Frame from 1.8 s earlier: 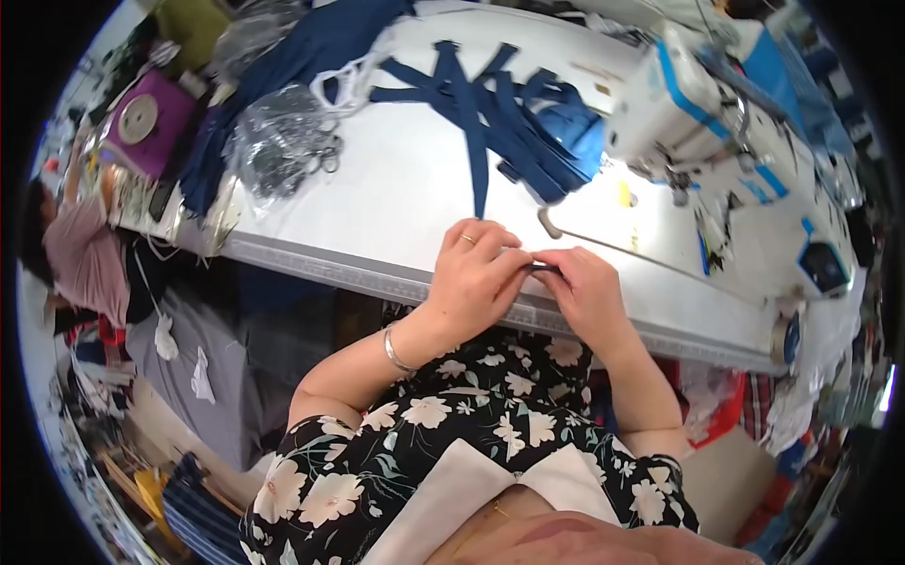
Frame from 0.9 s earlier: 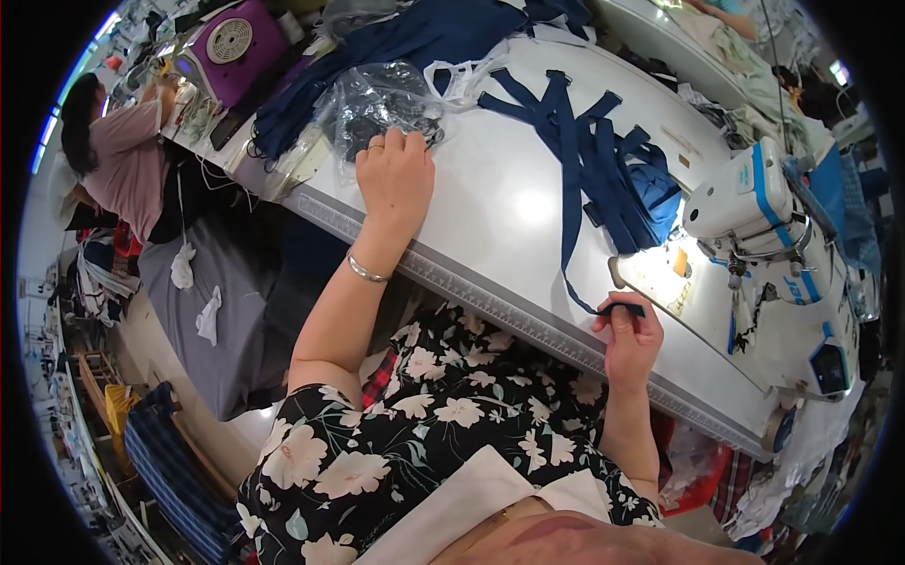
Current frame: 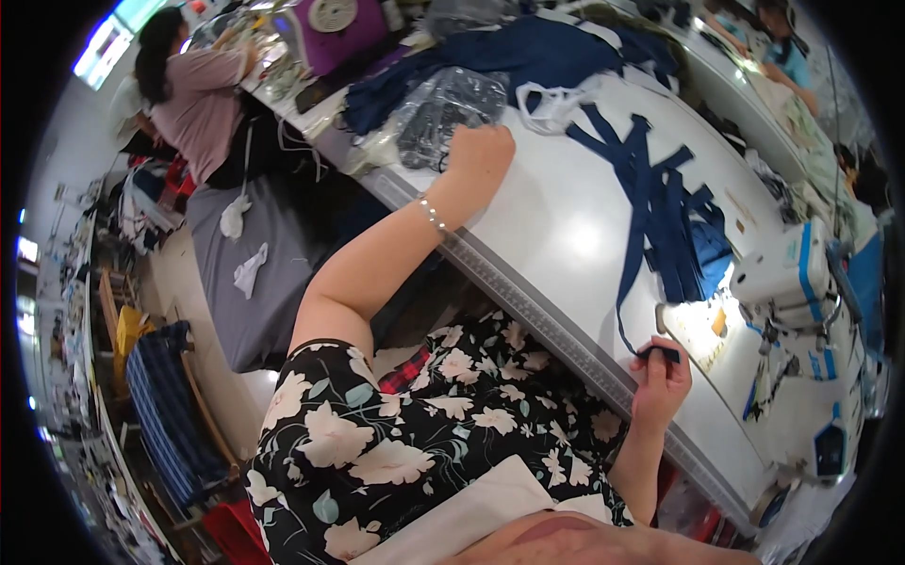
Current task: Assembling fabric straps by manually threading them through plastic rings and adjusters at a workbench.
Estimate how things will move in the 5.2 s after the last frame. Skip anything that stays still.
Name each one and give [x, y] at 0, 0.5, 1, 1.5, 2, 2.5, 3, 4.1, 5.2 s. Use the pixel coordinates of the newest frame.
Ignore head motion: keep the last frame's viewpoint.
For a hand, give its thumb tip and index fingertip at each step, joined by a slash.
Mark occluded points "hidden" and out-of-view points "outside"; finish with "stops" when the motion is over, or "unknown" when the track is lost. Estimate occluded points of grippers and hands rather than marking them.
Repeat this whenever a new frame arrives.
navy fabric strap with adjuster: [633, 254] [634, 249] [633, 251] [631, 255] [635, 257] [642, 254] [646, 257] [647, 272] [645, 270]
clear plastic bag of rings: [445, 113] [432, 101] [448, 92] [441, 91] [453, 117] [471, 99] [487, 127] [516, 152] [516, 152]
left hand: [492, 154]/[497, 147] [465, 131]/[468, 108] [467, 106]/[467, 70] [463, 104]/[461, 93] [468, 146]/[469, 142] [476, 128]/[478, 124] [469, 182]/[467, 179] [496, 177]/[497, 174] [581, 294]/[594, 277]

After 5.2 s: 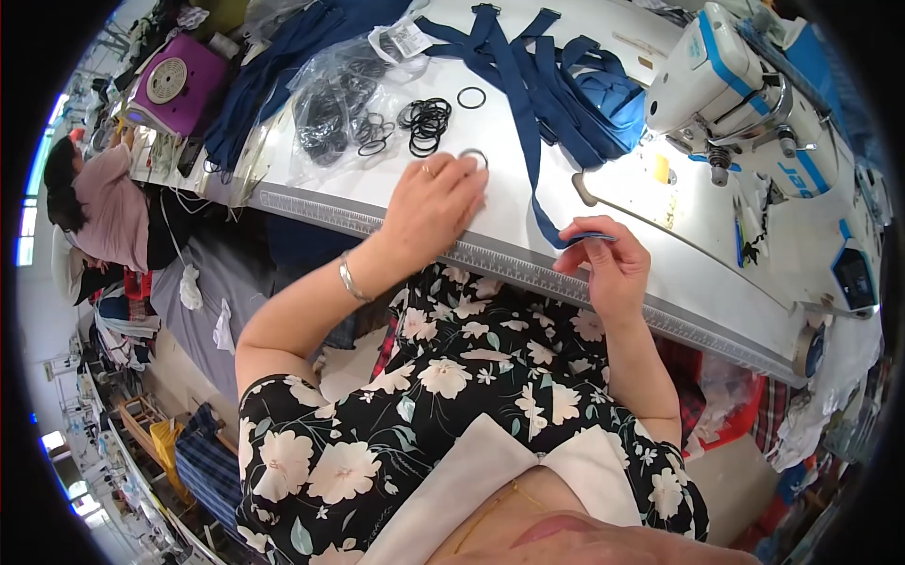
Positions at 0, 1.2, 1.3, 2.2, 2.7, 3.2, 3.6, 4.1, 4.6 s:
navy fabric strap with adjuster: [530, 145] [533, 157] [533, 155] [683, 217] [683, 221] [657, 236] [665, 210] [545, 296] [583, 272]
black plastic ring: [474, 161] [551, 268] [555, 264] [659, 206] [672, 212] [638, 230] [638, 187] hidden hidden
left hand: [480, 202]/[483, 179] [536, 250]/[528, 253] [544, 253]/[536, 255] [533, 93]/[549, 89] [522, 128]/[500, 119] [478, 165]/[478, 160] [463, 142]/[463, 141] [447, 123]/[432, 96] [573, 274]/[571, 239]
right hand: [584, 241]/[575, 228] [536, 301]/[540, 287] [544, 284]/[561, 258] [779, 361]/[777, 354] [823, 388]/[824, 375] [820, 362]/[815, 354] [822, 369]/[820, 354] [732, 421]/[718, 408] [584, 299]/[589, 289]

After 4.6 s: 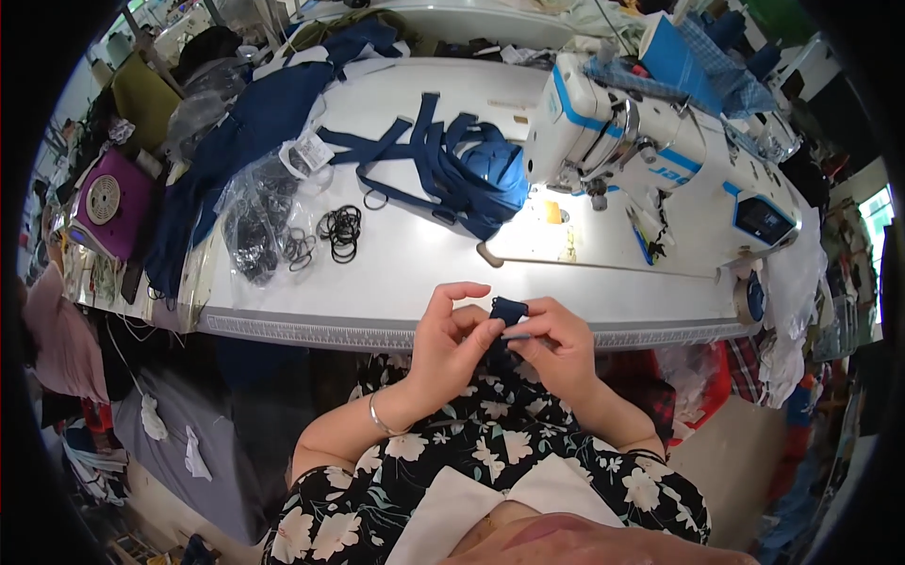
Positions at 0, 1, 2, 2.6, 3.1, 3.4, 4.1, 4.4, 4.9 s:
navy fabric strap with adjuster: [503, 322] [516, 339] [521, 300] [520, 299] [501, 296] [518, 340] [526, 317] [525, 316] [523, 338]
black plastic ring: hidden hidden [546, 295] [537, 303] [508, 299] [494, 327] hidden hidden hidden
left hand: [496, 326]/[485, 298] [504, 307]/[514, 310] [338, 281]/[340, 263] [331, 285]/[337, 267] [317, 265]/[309, 254] [415, 288]/[411, 276] [512, 311]/[525, 310] [518, 316]/[528, 315] [515, 313]/[521, 305]
right hand: [512, 344]/[513, 334] [533, 332]/[535, 328] [720, 296]/[711, 298] [716, 293]/[708, 293] [700, 307]/[697, 291] [644, 372]/[646, 359] [531, 332]/[527, 302] [526, 320]/[530, 295] [528, 325]/[530, 321]

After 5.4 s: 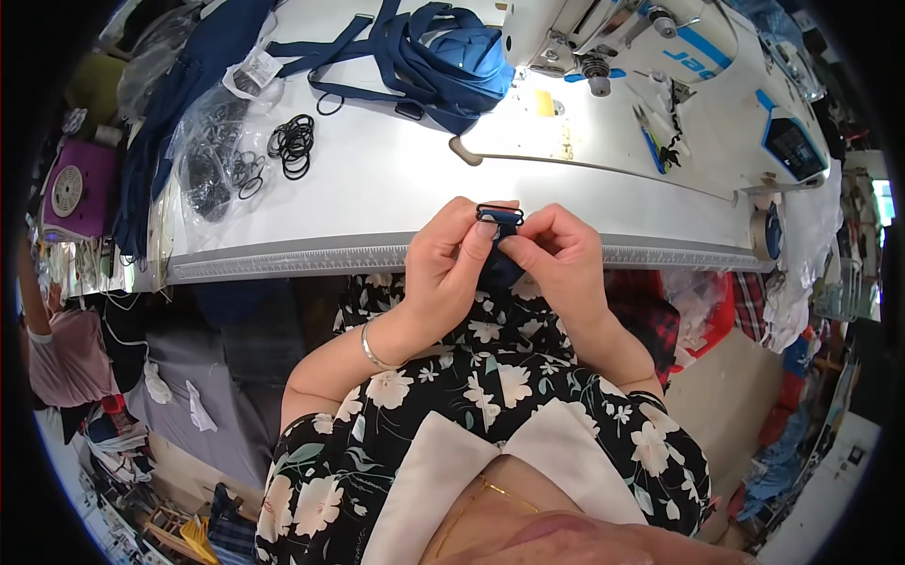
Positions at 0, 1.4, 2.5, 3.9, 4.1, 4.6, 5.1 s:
navy fabric strap with adjuster: [499, 261] [559, 230] [503, 274] [609, 156] stops
navy fabric strap with adjuster: [348, 92] [348, 92] [348, 92] [351, 101] [365, 115] [405, 184] [399, 156]
left hand: [488, 222]/[509, 213] [515, 266]/[540, 286] [477, 262]/[491, 249] [398, 143]/[403, 130] [407, 161]/[415, 147] [397, 188]/[404, 174] [308, 174]/[298, 170]
right hand: [505, 244]/[516, 241] [668, 90]/[658, 86] [514, 244]/[517, 257] [496, 180]/[488, 154] [453, 178]/[441, 126] [570, 244]/[560, 256] [528, 247]/[518, 238]

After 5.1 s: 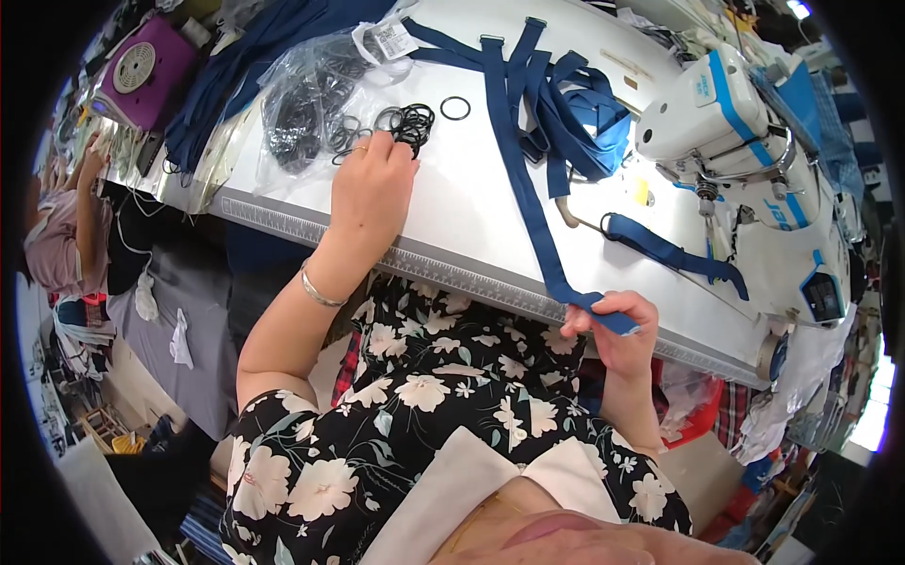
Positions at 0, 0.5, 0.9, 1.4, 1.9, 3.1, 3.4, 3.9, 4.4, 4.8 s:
navy fabric strap with adjuster: [526, 198] [537, 182] [542, 170] [549, 177] [661, 294] [603, 329] [582, 323] [604, 325] [607, 328] [633, 331]
black plastic ring: hidden [484, 191] [557, 277] [582, 290] [581, 251] hidden hidden hidden hidden hidden
left hand: [413, 168]/[406, 160] [457, 196]/[455, 198] [545, 266]/[533, 271] [565, 292]/[570, 278] [545, 252]/[549, 241] [591, 294]/[598, 285] [569, 287]/[592, 277] [582, 301]/[601, 291] [577, 309]/[592, 296] [590, 328]/[602, 333]
right hand: [601, 319]/[596, 309] [594, 281]/[596, 274] [557, 305]/[555, 295] [570, 318]/[587, 308] [781, 387]/[778, 373] [604, 343]/[596, 340] [574, 322]/[588, 320] [590, 310]/[596, 311] [598, 310]/[601, 296] [644, 305]/[650, 289]

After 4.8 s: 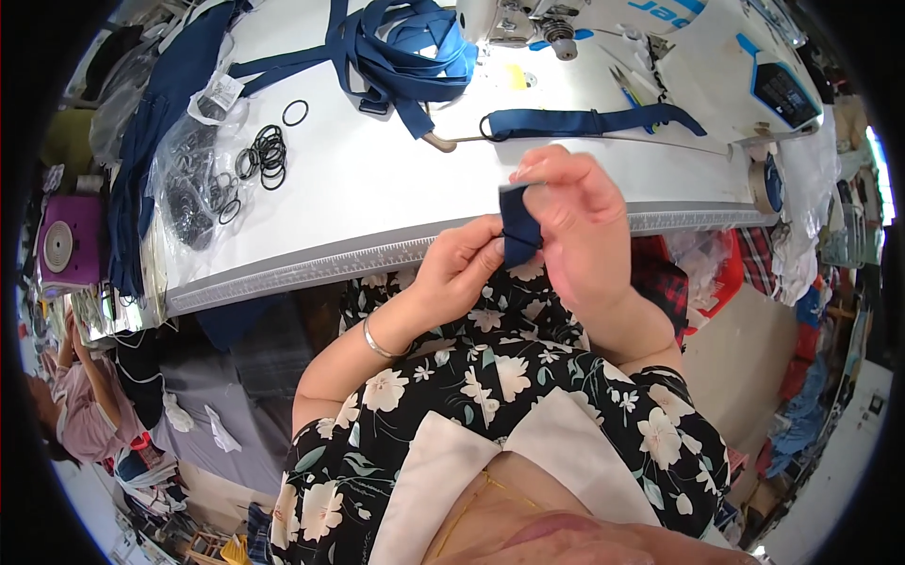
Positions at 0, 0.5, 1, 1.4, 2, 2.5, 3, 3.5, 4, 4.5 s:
navy fabric strap with adjuster: [519, 229] [575, 202] [567, 249] [509, 260] [515, 264] [564, 199] [572, 129] [582, 76] stops
navy fabric strap with adjuster: [337, 45] [337, 45] [337, 45] [337, 45] [337, 45] [337, 45] [337, 45] [333, 53] [387, 155] [381, 163]
left hand: [508, 244]/[530, 242] [524, 269]/[542, 268] [485, 242]/[474, 228] [480, 238]/[478, 224] [473, 250]/[486, 239] [506, 250]/[505, 243] [514, 134]/[514, 121] [358, 113]/[350, 102] [379, 163]/[374, 157] [320, 150]/[310, 140]
right hand: [533, 192]/[531, 169] [726, 90]/[709, 69] [719, 205]/[717, 189] [519, 240]/[519, 247] [515, 225]/[507, 230] [701, 120]/[693, 118] [636, 127]/[623, 115] [538, 154]/[527, 137] [447, 191]/[425, 155] [526, 244]/[516, 236]

